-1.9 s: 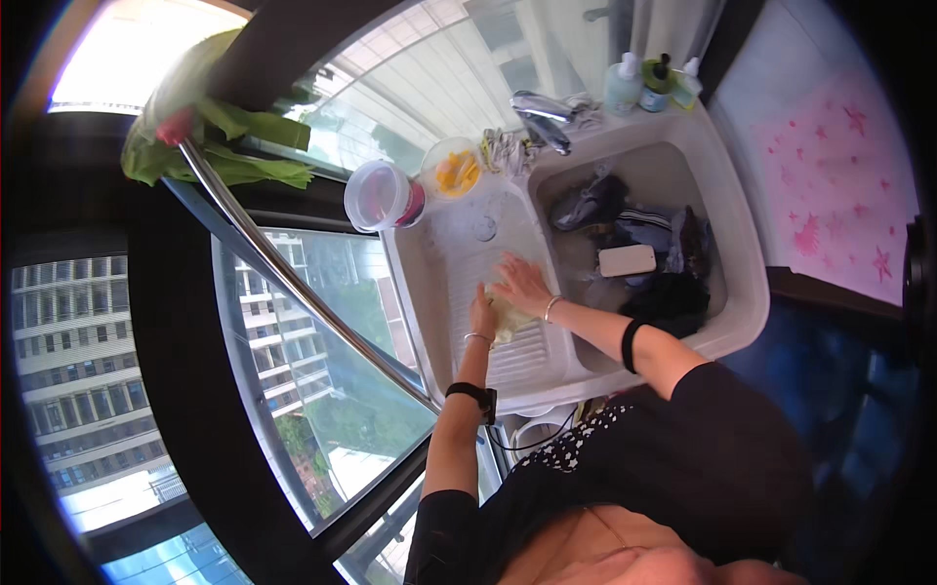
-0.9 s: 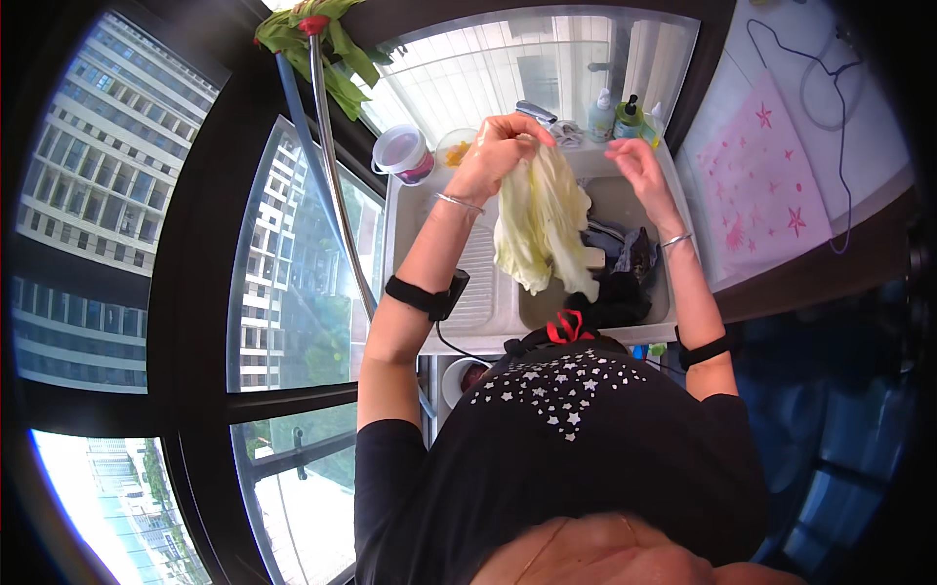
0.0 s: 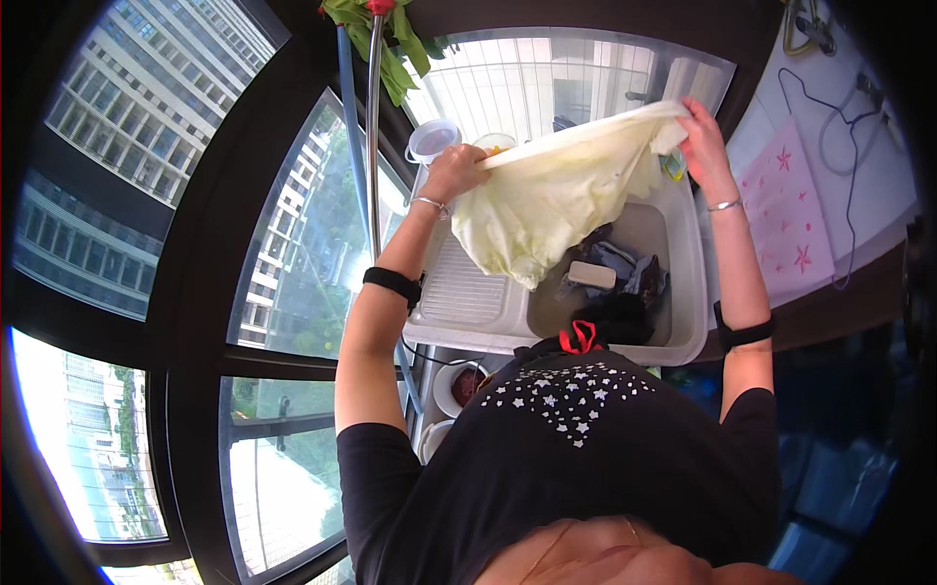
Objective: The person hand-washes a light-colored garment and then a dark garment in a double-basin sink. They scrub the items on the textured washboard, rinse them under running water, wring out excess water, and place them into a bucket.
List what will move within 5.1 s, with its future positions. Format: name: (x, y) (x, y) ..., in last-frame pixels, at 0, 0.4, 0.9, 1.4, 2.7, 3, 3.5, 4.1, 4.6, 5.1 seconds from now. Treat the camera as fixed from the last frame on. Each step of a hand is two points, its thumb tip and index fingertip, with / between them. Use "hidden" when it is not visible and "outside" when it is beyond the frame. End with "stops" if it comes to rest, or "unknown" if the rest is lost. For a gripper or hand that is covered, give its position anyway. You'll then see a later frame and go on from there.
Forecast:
pale yellow garment: (549, 193) (617, 194) (635, 195) (601, 235) (600, 245) (608, 236) (645, 144) (611, 242) (590, 265) (606, 249)
left hand: (485, 177)/(483, 167) (481, 133)/(484, 139) (591, 237)/(573, 202) (581, 264)/(575, 244) (573, 265)/(569, 262) (578, 238)/(579, 239) (618, 82)/(609, 76) (590, 231)/(582, 218) (589, 256)/(583, 247) (580, 249)/(575, 250)
right hand: (673, 115)/(668, 104) (697, 84)/(690, 71) (698, 127)/(685, 118) (646, 239)/(643, 226) (627, 239)/(623, 231) (644, 206)/(646, 204) (736, 61)/(736, 55) (645, 231)/(639, 220) (605, 265)/(611, 252) (632, 242)/(625, 230)

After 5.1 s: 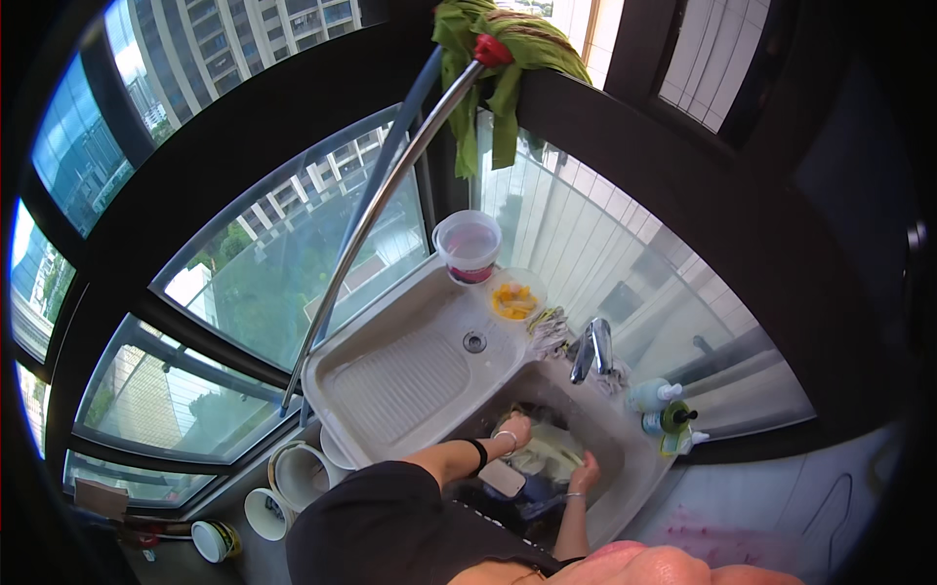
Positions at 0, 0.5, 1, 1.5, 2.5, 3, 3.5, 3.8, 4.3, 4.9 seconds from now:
pale yellow garment: (550, 449) (582, 453) (540, 466) (617, 410) (501, 376) (481, 398) (456, 403) (450, 431) (476, 434) (473, 418)
left hand: (528, 433)/(524, 427) (680, 438)/(692, 424) (523, 485)/(550, 427) (573, 426)/(571, 394) (457, 378)/(476, 395) (463, 354)/(466, 353) (438, 373)/(438, 362) (441, 391)/(436, 389) (454, 422)/(449, 416) (455, 399)/(453, 402)
right hand: (579, 462)/(583, 446) (682, 455)/(726, 413) (560, 463)/(561, 449) (721, 449)/(728, 420) (531, 393)/(508, 370) (478, 391)/(468, 392) (455, 400)/(450, 388) (447, 420)/(444, 397) (513, 414)/(492, 428) (495, 406)/(497, 399)

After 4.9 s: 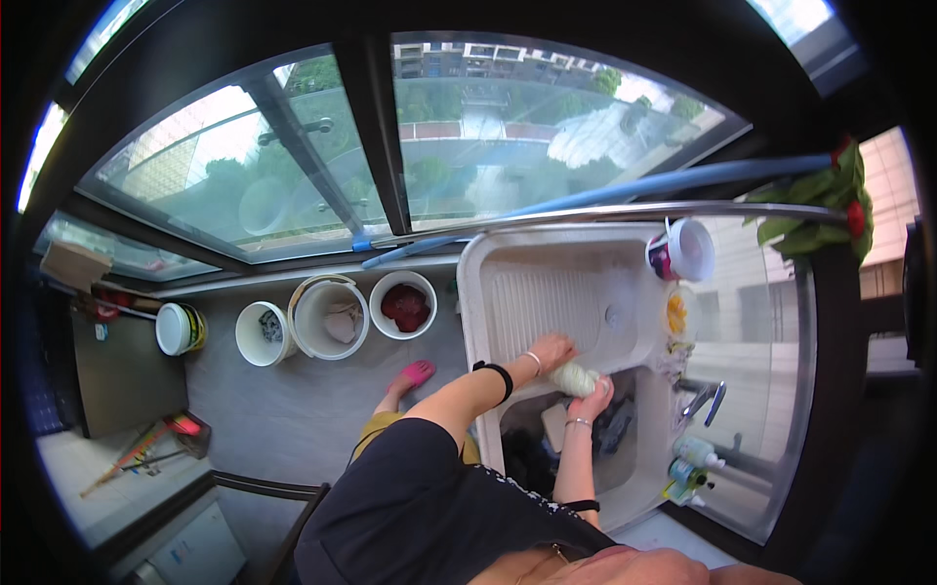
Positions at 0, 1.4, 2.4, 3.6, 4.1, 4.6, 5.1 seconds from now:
pale yellow garment: (574, 379) (469, 404) (583, 398) hidden (343, 316) stops
left hand: (574, 355)/(566, 354) (553, 371)/(539, 369) (568, 405)/(571, 388) (421, 335)/(422, 322) (569, 407)/(560, 397) (574, 397)/(571, 408) (629, 385)/(629, 392)
right hand: (597, 381)/(600, 375) (506, 412)/(508, 403) (629, 380)/(603, 372) (567, 482)/(569, 483) (582, 412)/(588, 411) (577, 415)/(579, 423) (599, 404)/(589, 390)

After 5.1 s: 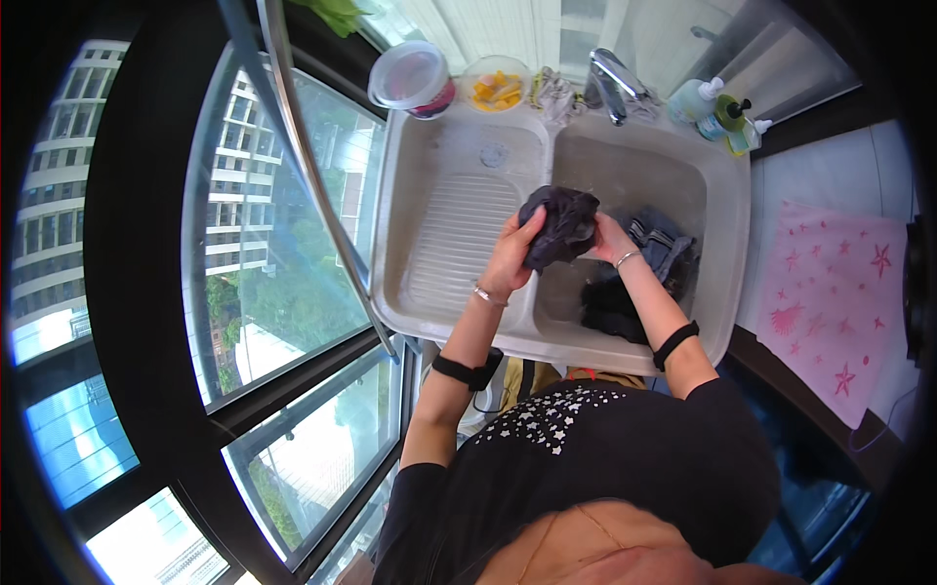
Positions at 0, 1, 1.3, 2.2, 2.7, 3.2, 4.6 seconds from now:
dark gray garment: (558, 224) (491, 237) (477, 252) (481, 258) (482, 250) (499, 238) (471, 215)
left hand: (537, 209)/(551, 204) (498, 269)/(467, 231) (493, 261)/(472, 227) (489, 253)/(470, 225) (491, 249)/(472, 221) (489, 244)/(473, 218) (470, 246)/(461, 236)
right hand: (587, 202)/(568, 207) (481, 206)/(490, 194) (463, 259)/(475, 255) (464, 259)/(471, 250) (463, 253)/(473, 246) (468, 237)/(475, 234) (440, 76)/(442, 80)

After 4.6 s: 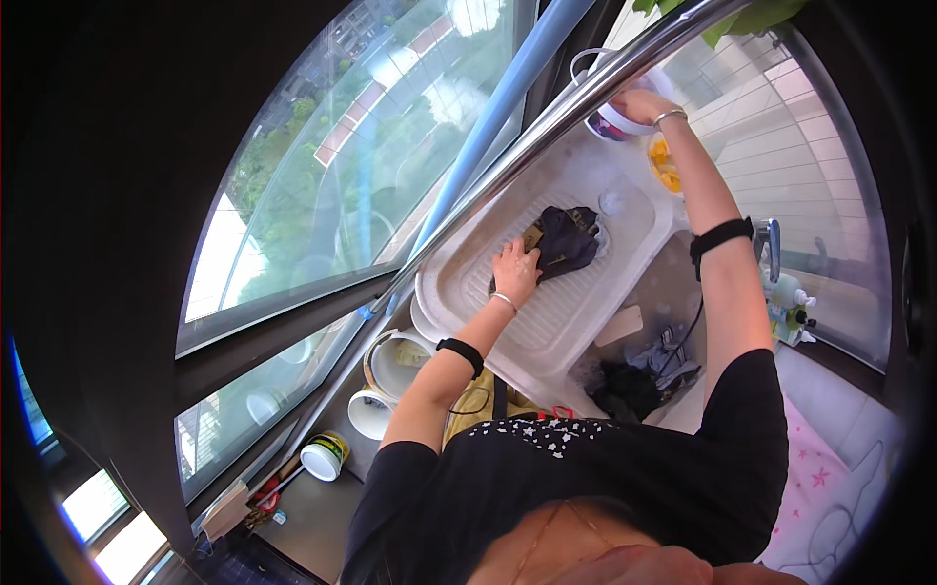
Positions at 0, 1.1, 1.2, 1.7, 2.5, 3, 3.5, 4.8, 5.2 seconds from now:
dark gray garment: (558, 241) (561, 250) (563, 264) (565, 264) (555, 271) (556, 278) (541, 275) (542, 276) (535, 294)
left hand: (538, 269)/(536, 254) (557, 294)/(556, 261) (560, 301)/(557, 261) (563, 296)/(555, 255) (550, 295)/(553, 254) (551, 293)/(550, 253) (547, 293)/(546, 255) (525, 291)/(536, 258) (533, 295)/(542, 260)
right hand: (622, 99)/(615, 100) (542, 272)/(549, 271) (566, 226)/(574, 227) (567, 224)/(576, 227) (537, 267)/(548, 273) (538, 254)/(550, 258) (535, 244)/(547, 249) (517, 275)/(525, 274) (514, 291)/(523, 289)

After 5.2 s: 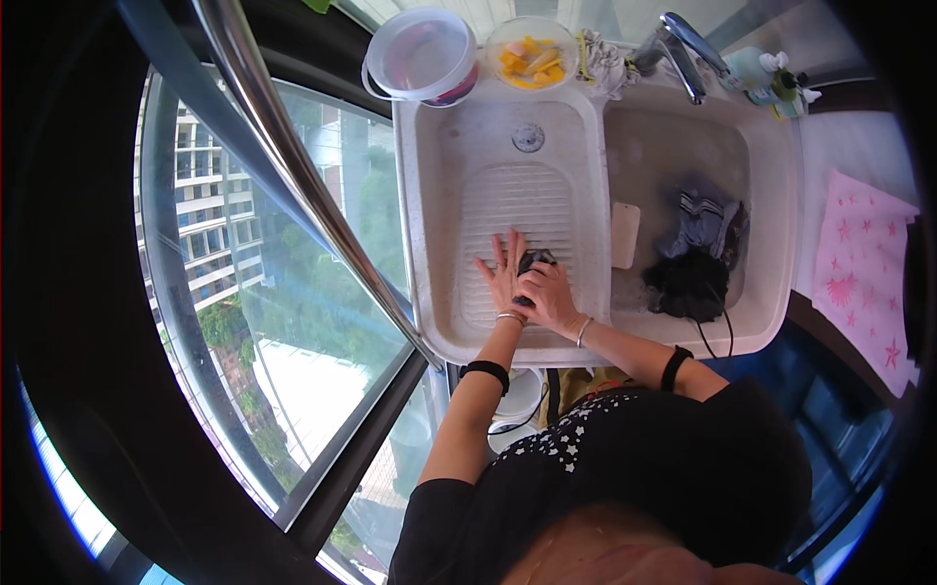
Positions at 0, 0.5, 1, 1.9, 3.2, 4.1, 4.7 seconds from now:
dark gray garment: (534, 269) (532, 267) (530, 258) (526, 170) (518, 219) (525, 234) (526, 234)
beige rectangular scrub brush: (624, 235) (624, 235) (624, 235) (610, 237) (521, 281) (632, 198) (626, 200)
left hand: (537, 269)/(518, 235) (538, 268)/(519, 231) (538, 267)/(516, 232) (524, 179)/(529, 190) (536, 294)/(520, 270) (568, 262)/(561, 259) (518, 221)/(511, 220)
right hand: (512, 284)/(518, 277) (515, 283)/(519, 276) (511, 273)/(519, 265) (608, 248)/(605, 224) (537, 270)/(511, 244) (629, 218)/(642, 190) (624, 221)/(638, 195)

